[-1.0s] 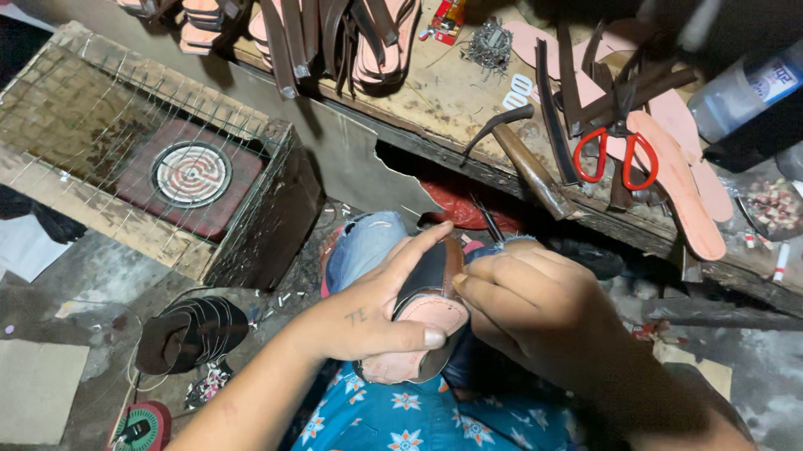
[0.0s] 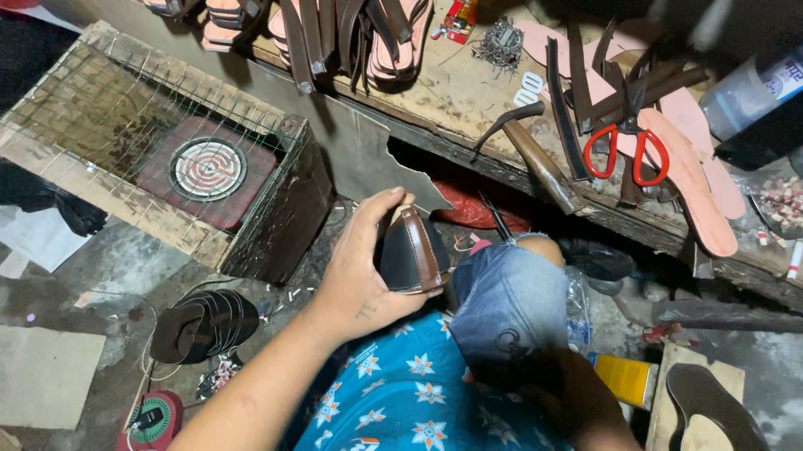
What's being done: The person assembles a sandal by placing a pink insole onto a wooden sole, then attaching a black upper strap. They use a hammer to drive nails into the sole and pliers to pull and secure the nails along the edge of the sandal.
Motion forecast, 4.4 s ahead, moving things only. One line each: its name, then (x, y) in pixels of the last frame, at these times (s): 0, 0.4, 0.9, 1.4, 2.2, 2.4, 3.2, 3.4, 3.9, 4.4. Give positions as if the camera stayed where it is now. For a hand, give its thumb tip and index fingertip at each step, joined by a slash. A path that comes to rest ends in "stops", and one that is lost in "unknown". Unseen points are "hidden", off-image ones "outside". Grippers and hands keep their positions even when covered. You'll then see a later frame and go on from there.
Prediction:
black and brown shoe on wooden last: (408, 251) (424, 263) (457, 290) (465, 310) (422, 193) (414, 182) (391, 205) (389, 215) (400, 230) (415, 257)
metal pincer pliers: (518, 353) (534, 359) (515, 355) (525, 383) (454, 222) (438, 208) (434, 276) (443, 285) (457, 289) (468, 328)
left hand: (433, 286)/(399, 192) (441, 291)/(422, 210) (470, 314)/(463, 240) (488, 340)/(492, 278) (432, 211)/(429, 135) (421, 191)/(420, 120) (380, 216)/(397, 158) (386, 240)/(398, 182) (398, 265)/(413, 205) (410, 288)/(433, 231)
right hand: (535, 391)/(540, 370) (519, 381)/(507, 354) (510, 387)/(489, 316) (522, 423)/(503, 388) (442, 231)/(466, 213) (425, 211)/(447, 202) (427, 279)/(420, 276) (447, 290)/(421, 283) (452, 312)/(436, 303) (459, 337)/(460, 340)

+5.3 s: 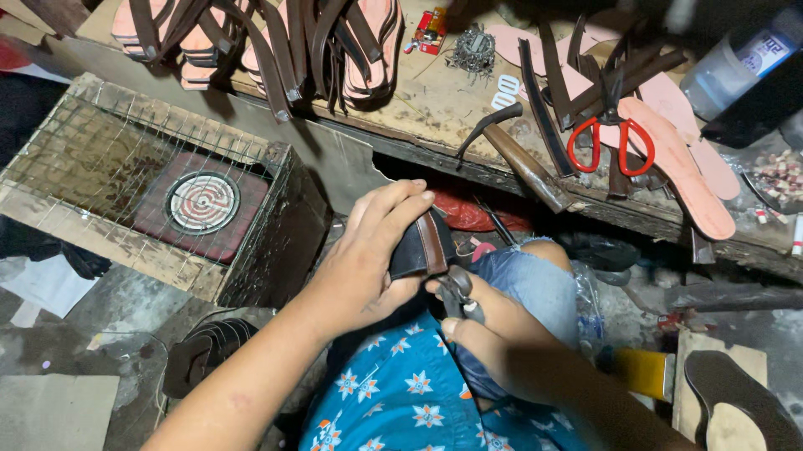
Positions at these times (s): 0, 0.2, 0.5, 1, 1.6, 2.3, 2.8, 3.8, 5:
black and brown shoe on wooden last: (418, 248) (418, 250) (415, 264) (439, 229) (464, 266) (459, 263) (462, 264) (446, 285) (428, 326)
metal pincer pliers: (460, 301) (462, 305) (465, 311) (467, 283) (527, 340) (523, 344) (540, 340) (539, 402) hidden
left hand: (414, 274)/(424, 193) (421, 281)/(426, 198) (412, 292)/(420, 216) (443, 259)/(455, 182) (510, 293)/(530, 255) (515, 280)/(520, 241) (521, 285)/(519, 243) (450, 272)/(454, 270) (429, 329)/(429, 296)
right hand: (452, 324)/(431, 287) (454, 332)/(429, 290) (455, 328)/(461, 297) (456, 288)/(454, 267) (518, 340)/(500, 318) (526, 340)/(495, 319) (537, 324)/(510, 322) (536, 349)/(543, 309) (467, 295)/(451, 257)

